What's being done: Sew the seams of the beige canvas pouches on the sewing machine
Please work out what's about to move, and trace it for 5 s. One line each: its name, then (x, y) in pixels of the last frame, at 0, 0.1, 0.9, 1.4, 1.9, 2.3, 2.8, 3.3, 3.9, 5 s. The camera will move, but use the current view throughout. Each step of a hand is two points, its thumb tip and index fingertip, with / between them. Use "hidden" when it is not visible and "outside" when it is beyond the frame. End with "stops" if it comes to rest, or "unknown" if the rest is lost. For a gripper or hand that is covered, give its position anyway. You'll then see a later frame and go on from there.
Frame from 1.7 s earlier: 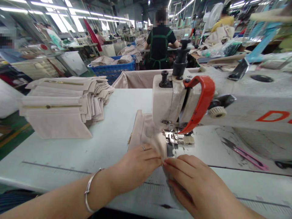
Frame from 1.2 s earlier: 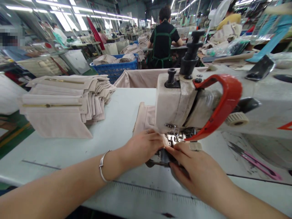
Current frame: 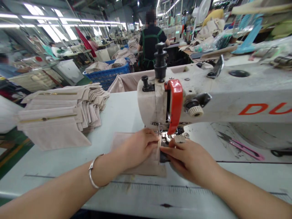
beige canvas zipper pouch: (138, 155) (138, 156) (136, 151) (136, 135) (137, 130) (138, 131) (138, 133) (137, 134) (137, 128) (137, 127)
left hand: (156, 143)/(161, 144) (156, 149)/(162, 149) (162, 168)/(166, 159) (159, 150)/(163, 145) (156, 141)/(158, 138) (159, 146)/(163, 144) (159, 145)/(161, 143) (160, 148)/(165, 146) (160, 140)/(163, 139) (160, 137)/(162, 138)
right hand: (172, 155)/(161, 150) (173, 158)/(161, 153) (174, 160)/(162, 154) (174, 153)/(164, 145) (175, 143)/(180, 149) (171, 152)/(171, 152) (169, 150)/(165, 143) (169, 150)/(164, 149) (168, 144)/(163, 142) (169, 143)/(162, 141)

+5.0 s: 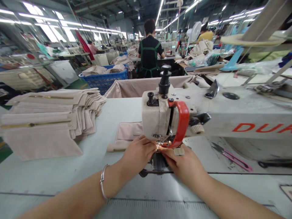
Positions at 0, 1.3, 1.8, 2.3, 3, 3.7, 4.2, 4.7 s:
beige canvas zipper pouch: (134, 136) outside hidden hidden hidden hidden hidden hidden
beige canvas zipper pouch: (41, 135) (41, 135) (37, 149) hidden outside hidden hidden (133, 157)
left hand: (156, 148)/(158, 149) outside (26, 151)/(11, 144) outside outside unknown

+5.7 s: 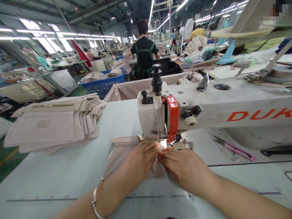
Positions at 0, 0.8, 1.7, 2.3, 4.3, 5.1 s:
beige canvas zipper pouch: (135, 158) (133, 156) (134, 147) (134, 145) (140, 187) (143, 181)
left hand: (157, 154)/(164, 148) (148, 171)/(163, 155) (157, 162)/(164, 155) (159, 166)/(164, 163) (157, 153)/(163, 157) (126, 178)/(126, 162)
right hand: (167, 163)/(158, 159) (177, 148)/(180, 144) (172, 175)/(161, 170) (175, 172)/(161, 166) (171, 167)/(159, 158) (163, 191)/(166, 187)

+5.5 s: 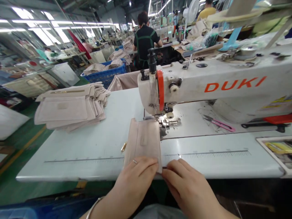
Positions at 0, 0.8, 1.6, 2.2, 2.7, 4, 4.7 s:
beige canvas zipper pouch: (144, 146) (145, 149) (144, 147) (144, 132) (143, 120) (142, 115) (140, 111)
left hand: (152, 175)/(161, 167) (155, 178)/(162, 173) (158, 153)/(162, 140) (156, 155)/(161, 149) (156, 135)/(159, 135) (155, 127)/(159, 128) (153, 122)/(156, 122)
right hand: (168, 178)/(163, 180) (168, 177)/(164, 179) (168, 173)/(161, 176) (167, 151)/(159, 152) (164, 140)/(158, 137) (165, 136)/(158, 130) (164, 135)/(158, 131)

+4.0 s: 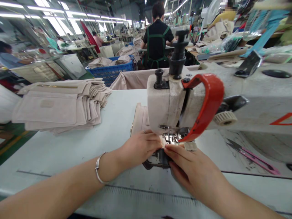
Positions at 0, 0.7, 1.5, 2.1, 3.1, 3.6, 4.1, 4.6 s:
beige canvas zipper pouch: (146, 127) (144, 120) (137, 162) (137, 159) (139, 135) (138, 135) (139, 131) (135, 133)
left hand: (161, 146)/(166, 148) (159, 137)/(162, 137) (163, 193)/(166, 167) (165, 179)/(170, 169) (159, 153)/(164, 151) (163, 148)/(167, 149) (162, 142)/(164, 142) (159, 141)/(163, 142)
right hand: (174, 162)/(165, 151) (173, 161)/(164, 152) (178, 165)/(165, 160) (181, 166)/(165, 160) (179, 150)/(183, 155) (173, 154)/(167, 152) (174, 150)/(167, 145) (173, 150)/(164, 146)

